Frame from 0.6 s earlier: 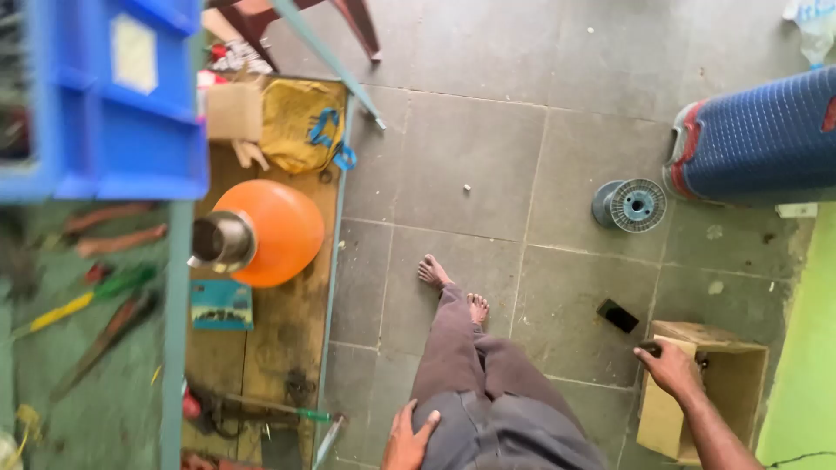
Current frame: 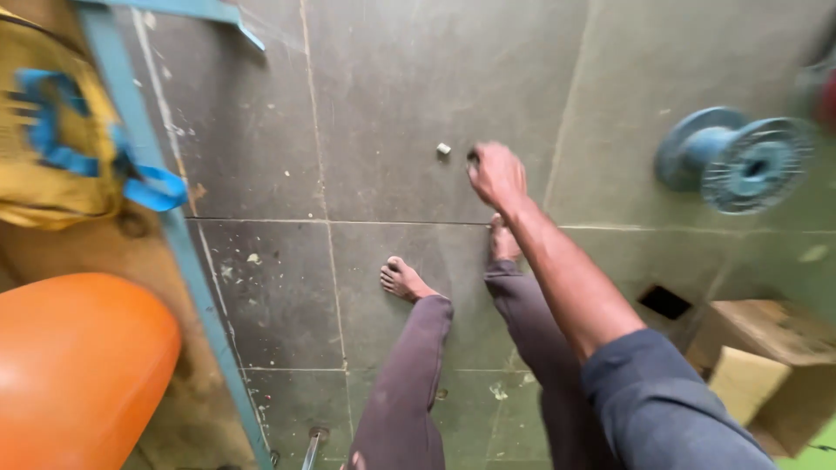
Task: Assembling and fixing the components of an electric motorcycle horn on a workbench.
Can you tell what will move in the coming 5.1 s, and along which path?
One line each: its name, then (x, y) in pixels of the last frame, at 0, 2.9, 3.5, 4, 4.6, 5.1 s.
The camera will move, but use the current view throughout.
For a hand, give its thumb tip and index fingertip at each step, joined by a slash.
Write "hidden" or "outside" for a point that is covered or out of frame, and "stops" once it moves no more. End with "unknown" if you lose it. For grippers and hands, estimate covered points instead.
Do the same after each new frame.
right hand: (470, 166)/(473, 158) outside/(177, 465) outside outside outside outside

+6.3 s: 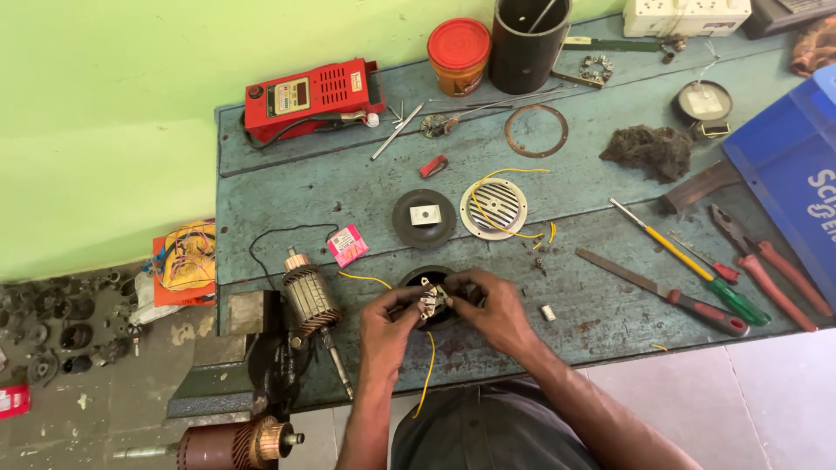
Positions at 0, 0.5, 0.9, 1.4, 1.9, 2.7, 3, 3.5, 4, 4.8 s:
horn contact assembly with yellow wire: (430, 300) (442, 322) (447, 323) (449, 337) (450, 341) (443, 350) (440, 359) (452, 343) (461, 356) (406, 314)
left hand: (423, 303)/(424, 290) (431, 321)/(436, 304) (437, 332)/(443, 312) (443, 335)/(441, 302) (443, 331)/(448, 312) (434, 343)/(437, 319) (431, 349)/(431, 325) (448, 331)/(445, 305) (457, 339)/(452, 314) (398, 304)/(397, 291)
right hand: (450, 302)/(450, 281) (458, 315)/(455, 304) (468, 323)/(460, 310) (464, 338)/(463, 324) (463, 334)/(466, 322) (446, 347)/(444, 333) (441, 353)/(440, 337) (466, 329)/(463, 312) (468, 336)/(464, 321) (441, 314)/(441, 302)

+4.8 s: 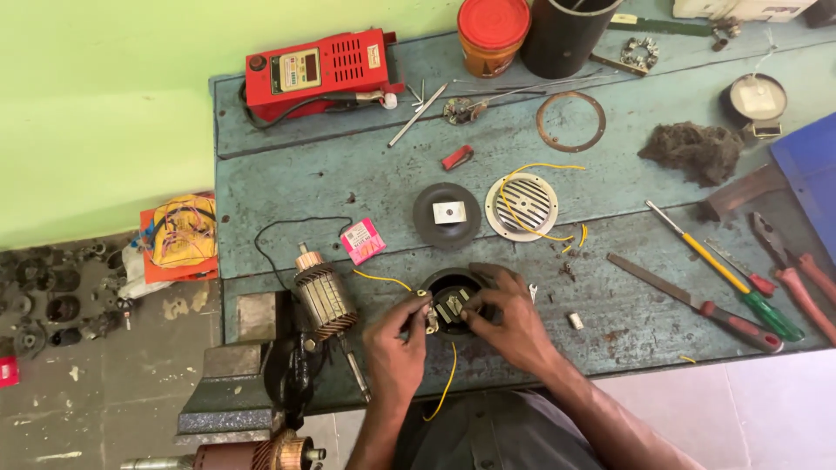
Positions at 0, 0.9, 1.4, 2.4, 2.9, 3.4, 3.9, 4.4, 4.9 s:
horn contact assembly with yellow wire: (428, 312) (437, 300) (434, 300) (451, 300) (461, 300) (456, 303) stops
left hand: (425, 308)/(424, 294) (433, 297)/(436, 282) (431, 297)/(432, 284) (444, 295)/(449, 282) (450, 298)/(455, 285) (452, 295)/(449, 288) stops
right hand: (469, 317)/(468, 304) (452, 305)/(455, 291) (451, 311)/(451, 296) (463, 314)/(459, 301) stops

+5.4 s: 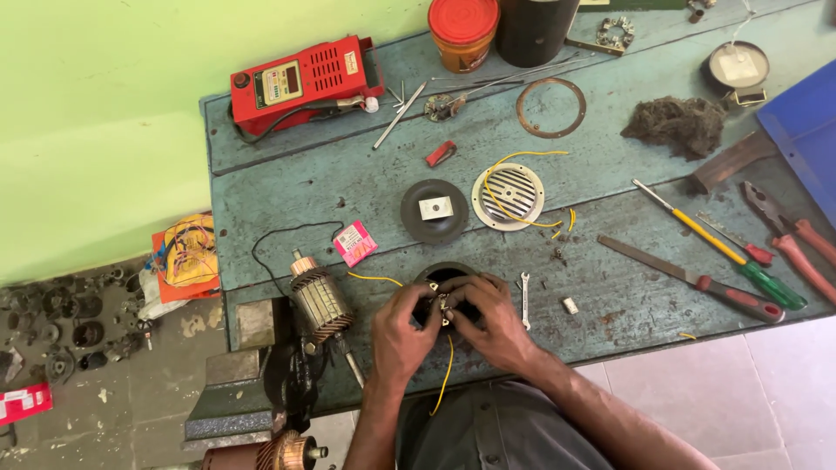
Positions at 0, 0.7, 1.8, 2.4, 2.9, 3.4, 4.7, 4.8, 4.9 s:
small white cylindrical component: (570, 305) (570, 305) (570, 305) (570, 305) (570, 305) (541, 294) (461, 307) stops
left hand: (437, 303)/(430, 290) (441, 301)/(439, 286) (443, 296)/(441, 288) (443, 297)/(440, 288) (446, 297)/(442, 290) (450, 299)/(449, 293) stops
right hand: (450, 317)/(451, 303) (453, 314)/(455, 301) (456, 315)/(454, 302) (459, 315)/(456, 305) (544, 286)/(542, 271) (545, 305)/(548, 289) (473, 317)/(467, 299) stops

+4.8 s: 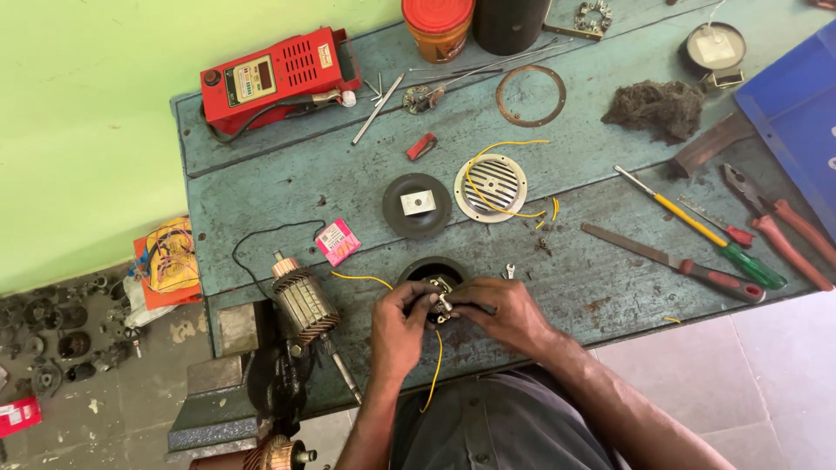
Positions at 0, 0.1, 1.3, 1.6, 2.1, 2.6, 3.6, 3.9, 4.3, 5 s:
small white cylindrical component: (445, 302) (445, 303) (451, 299) (454, 299) (456, 292) (450, 291) (451, 293) (447, 291) (450, 288) (451, 283)
horn contact assembly with yellow wire: (439, 304) (439, 304) (443, 294) (446, 295) (447, 288) stops
left hand: (432, 295)/(437, 291) (432, 294)/(437, 291) (444, 311)/(424, 278) (442, 304)/(438, 289) (446, 299)/(438, 269) (443, 303)/(438, 273) (439, 302)/(439, 294) (439, 300)/(434, 292) (447, 306)/(443, 294) (455, 302)/(446, 288)
right hand: (458, 312)/(451, 294) (458, 312)/(450, 295) (458, 312)/(446, 282) (460, 313)/(451, 283) (464, 305)/(456, 276) (456, 307)/(450, 278) (456, 308)/(447, 276) (453, 306)/(446, 274) (455, 304)/(449, 274) (458, 296)/(453, 269)

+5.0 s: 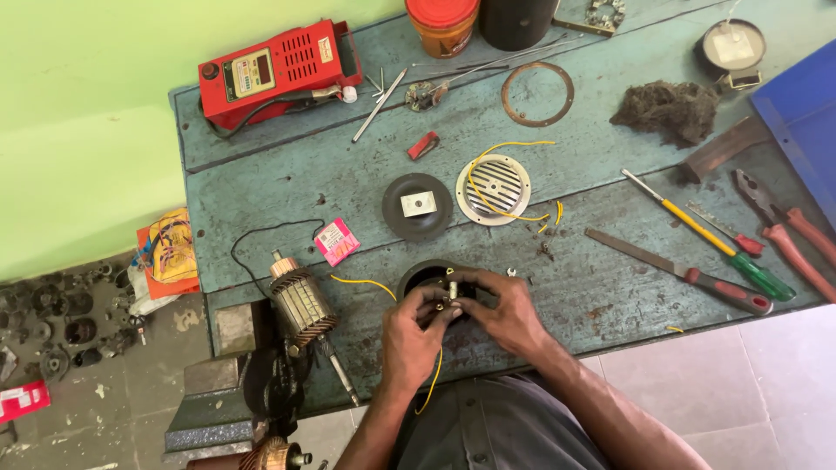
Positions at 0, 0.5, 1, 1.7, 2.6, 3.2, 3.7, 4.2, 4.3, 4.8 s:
small white cylindrical component: (453, 290) (453, 292) (455, 301) (447, 298) (437, 303) (441, 300) (440, 301) (434, 297) (432, 298) (424, 309)
horn contact assembly with yellow wire: (445, 291) (445, 292) (447, 298) (442, 293) (448, 296) (451, 299) (448, 300) (441, 301) (441, 300) (437, 306)
left hand: (457, 309)/(448, 295) (455, 309)/(447, 296) (460, 317)/(449, 303) (446, 309)/(441, 293) (442, 312)/(442, 294) (450, 307)/(446, 294) (442, 303)/(442, 289) (438, 303)/(437, 288) (432, 304)/(433, 291) (431, 316)/(431, 300)

